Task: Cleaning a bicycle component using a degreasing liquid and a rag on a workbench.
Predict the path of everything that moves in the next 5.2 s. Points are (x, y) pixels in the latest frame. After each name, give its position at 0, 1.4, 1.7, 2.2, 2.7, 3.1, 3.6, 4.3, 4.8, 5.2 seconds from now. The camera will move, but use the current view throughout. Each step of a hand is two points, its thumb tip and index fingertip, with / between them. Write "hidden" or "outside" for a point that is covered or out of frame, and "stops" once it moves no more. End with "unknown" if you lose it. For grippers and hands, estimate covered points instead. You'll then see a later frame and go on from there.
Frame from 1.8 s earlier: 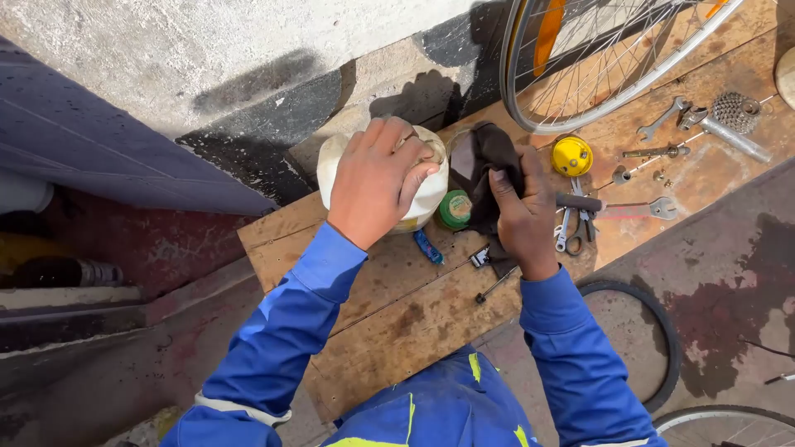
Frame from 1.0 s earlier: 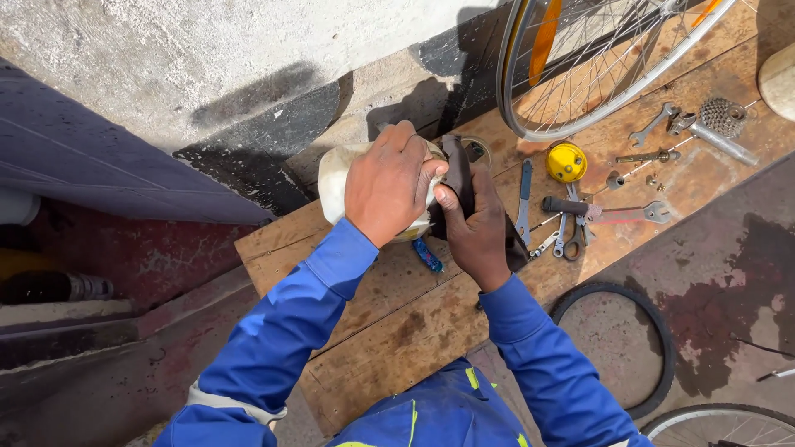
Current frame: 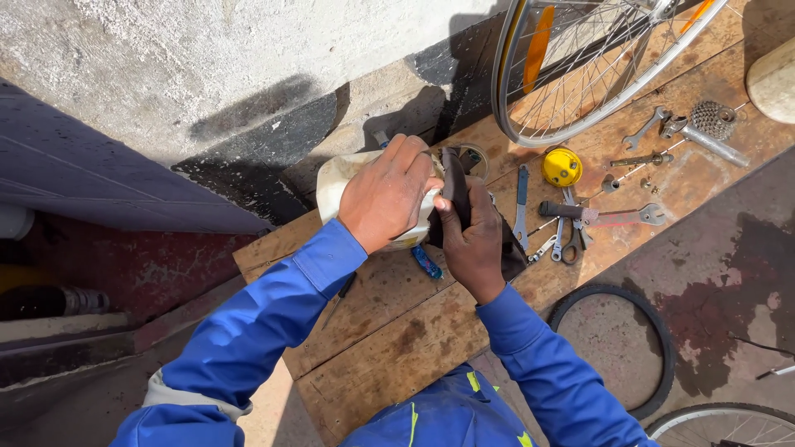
white plastic degreaser jug: (373, 199) (369, 200) (372, 198) (373, 198) (374, 201) (374, 201) (374, 201) (346, 199) (333, 202) (335, 204)
dark brown rag: (452, 192) (437, 168) (464, 234) (457, 263) (435, 290) (452, 291) (475, 278) (468, 238) (427, 237) (455, 240)
small whitish jug cap: hidden (417, 141) (461, 195) (472, 230) (421, 268) (393, 305) (383, 309) stops
left hand: (435, 178)/(422, 171) (417, 188)/(413, 164) (424, 189)/(421, 154) (432, 194)/(428, 156) (430, 267)/(428, 249) (408, 307)/(396, 297) (363, 245)/(342, 220) (354, 182)/(352, 171) (349, 205)/(343, 191) (379, 215)/(375, 200)
right hand: (448, 192)/(448, 201) (419, 132)/(451, 153) (463, 190)/(468, 213) (470, 222)/(454, 223) (428, 262)/(424, 273) (461, 280)/(451, 266) (505, 260)/(498, 241) (526, 227)/(486, 206) (462, 222)/(435, 204) (469, 255)/(463, 226)

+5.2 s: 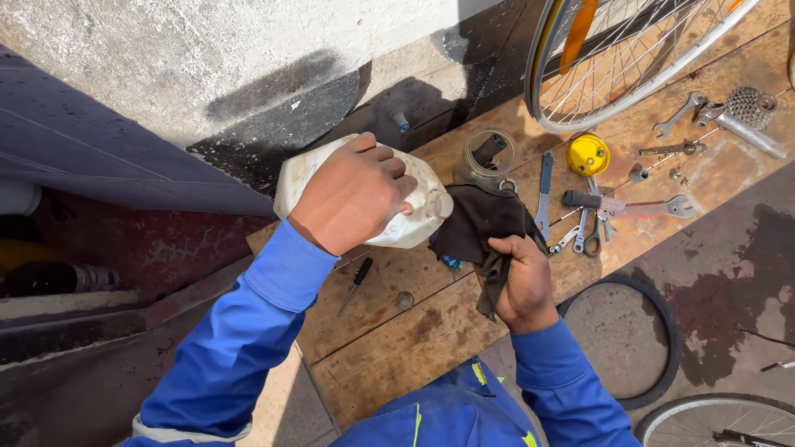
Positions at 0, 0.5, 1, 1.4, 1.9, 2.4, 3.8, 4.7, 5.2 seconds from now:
white plastic degreaser jug: (363, 192) (366, 200) (375, 204) (376, 206) (379, 208) (381, 208) stops
dark brown rag: (482, 231) (484, 241) (489, 251) (490, 264) (478, 277) (481, 280) (487, 283) (485, 284) (480, 284)
left hand: (409, 206)/(405, 189) (427, 217)/(426, 208) (438, 215)/(435, 217) (445, 226)/(439, 230) (448, 231)/(442, 234) (459, 235)/(453, 237) (479, 242)/(463, 247) (475, 242)/(461, 246) (463, 232)/(459, 237)
right hand: (496, 247)/(490, 217) (491, 245)/(481, 218) (495, 253)/(490, 227) (497, 246)/(487, 231) (477, 266)/(481, 251) (484, 268)/(487, 256) (482, 275)/(489, 264) (482, 275)/(489, 267) (483, 268)/(484, 258)

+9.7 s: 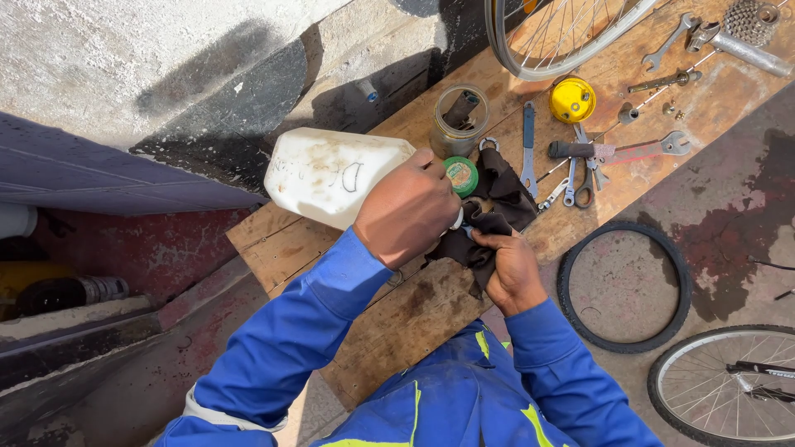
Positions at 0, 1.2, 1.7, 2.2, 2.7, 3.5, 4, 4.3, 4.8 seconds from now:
white plastic degreaser jug: (353, 184) (350, 183) (348, 181) (338, 171) (319, 162) (296, 190) stops
dark brown rag: (468, 246) (467, 245) (464, 238) (450, 214) (421, 198) (447, 208) (451, 220) (461, 222) (464, 211)
small whitish jug cap: (394, 277) (394, 277) (394, 277) (394, 277) (394, 277) (394, 277) (383, 262) (372, 247) (309, 142)
left hand: (441, 196)/(436, 204) (432, 197)/(428, 201) (424, 197)/(416, 197) (386, 185)/(373, 175) (315, 149)/(304, 131) (302, 206)/(282, 188) (398, 286)/(403, 280) (396, 248)/(381, 228) (339, 137)/(311, 124)
right hand: (467, 230)/(470, 218) (465, 228)/(467, 214) (465, 226)/(464, 215) (442, 200)/(441, 188) (425, 179)/(423, 160) (448, 191)/(447, 167) (445, 206)/(450, 177) (458, 212)/(460, 185) (464, 204)/(465, 180)

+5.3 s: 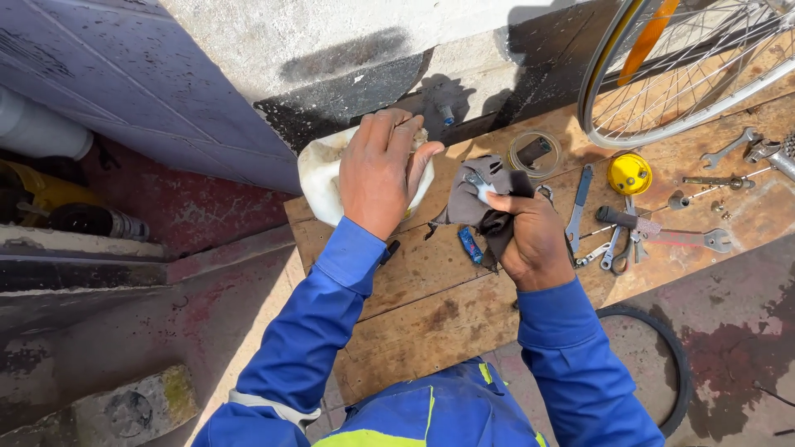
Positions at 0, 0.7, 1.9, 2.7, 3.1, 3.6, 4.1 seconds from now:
dark brown rag: (481, 202) (484, 203) (721, 292) (740, 235) (758, 247) (750, 244) (752, 231)
left hand: (440, 146)/(420, 123) (423, 149)/(417, 121) (742, 271)/(739, 261) (731, 212)/(710, 207) (689, 201)/(726, 214) (693, 216)/(719, 216) (723, 182)/(783, 192)
right hand: (484, 194)/(487, 170) (483, 199)/(485, 177) (728, 293)/(731, 281) (764, 261)/(773, 250) (780, 272)/(790, 260) (787, 251)/outside (746, 237)/(745, 222)

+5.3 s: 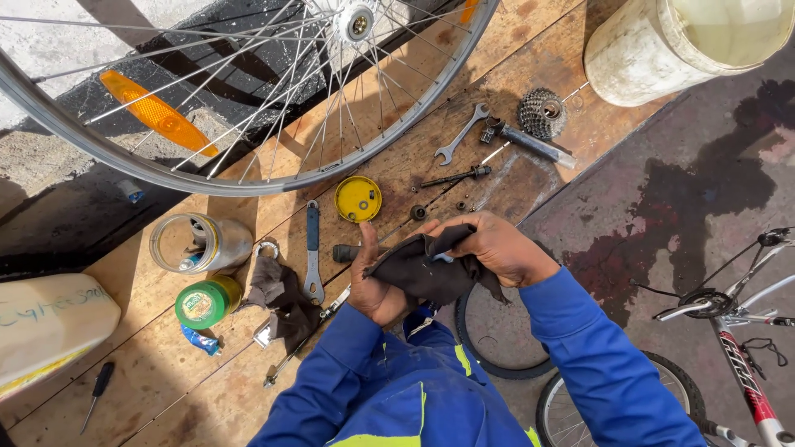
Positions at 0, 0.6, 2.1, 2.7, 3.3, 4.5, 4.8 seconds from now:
dark brown rag: (429, 266) (432, 249) (414, 236) (404, 242) (412, 244) (425, 233) (426, 231)
small metal nut: (471, 211) (471, 211) (471, 211) (471, 211) hidden (497, 215) hidden
left hand: (367, 228)/(432, 223) (407, 228)/(433, 215) (382, 221)/(409, 213) (371, 230)/(397, 224) (377, 231)/(399, 225) (393, 222)/(419, 213) (394, 220)/(419, 211)
right hand: (443, 242)/(427, 233) (452, 235)/(428, 216) (439, 262)/(445, 219) (476, 217)/(483, 205) (475, 213)/(484, 210) (496, 213)/(496, 208) (477, 215)/(477, 209)

